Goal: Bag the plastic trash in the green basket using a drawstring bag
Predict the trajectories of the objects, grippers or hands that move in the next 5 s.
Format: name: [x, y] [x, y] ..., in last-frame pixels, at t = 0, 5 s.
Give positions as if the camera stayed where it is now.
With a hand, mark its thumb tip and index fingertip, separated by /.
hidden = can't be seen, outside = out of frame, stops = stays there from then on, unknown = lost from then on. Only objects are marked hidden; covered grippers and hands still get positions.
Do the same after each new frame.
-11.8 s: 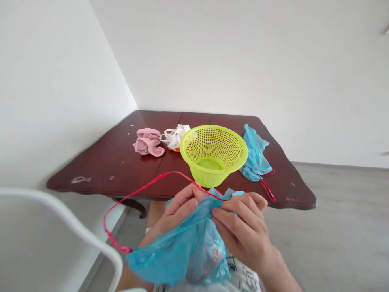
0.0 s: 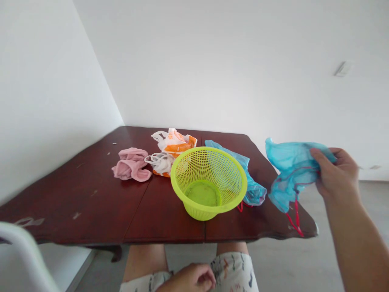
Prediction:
blue drawstring bag: [295, 169] [217, 199]
left hand: outside [190, 149]/[184, 158]

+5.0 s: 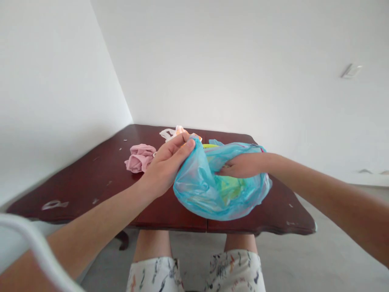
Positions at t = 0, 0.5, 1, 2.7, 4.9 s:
blue drawstring bag: [220, 182] [216, 174] [229, 180] [220, 173] [211, 180]
left hand: [200, 141]/[193, 150] [185, 185]/[199, 180] [218, 162]/[213, 153] [203, 146]/[202, 149] [216, 182]/[214, 176]

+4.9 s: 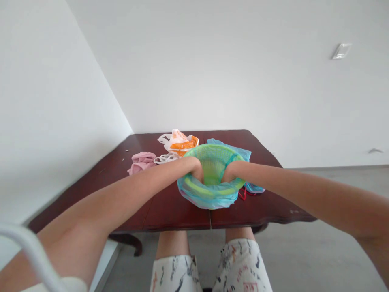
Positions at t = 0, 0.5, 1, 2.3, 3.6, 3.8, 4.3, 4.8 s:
white and orange plastic bag: [167, 159] [167, 159] [167, 159] [167, 159] [145, 134] [161, 143] [213, 172] [216, 180]

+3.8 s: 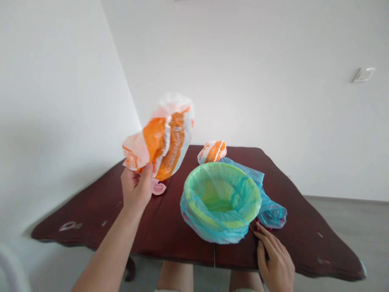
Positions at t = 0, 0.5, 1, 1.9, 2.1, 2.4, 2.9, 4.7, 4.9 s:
blue drawstring bag: [220, 203] [220, 203] [220, 203] [219, 207] [219, 201] [223, 202] [224, 209] [218, 186] [219, 181]
white and orange plastic bag: [169, 159] [221, 196] [223, 204] [218, 209] [218, 209] [218, 209] [218, 209] hidden hidden
right hand: [258, 243]/[255, 232] [259, 242]/[254, 232] [259, 241]/[253, 232] [248, 226]/[245, 215] [265, 217]/[259, 213] [274, 211]/[267, 212] [265, 218]/[263, 227] [242, 162]/[239, 156] [256, 156]/[250, 145]

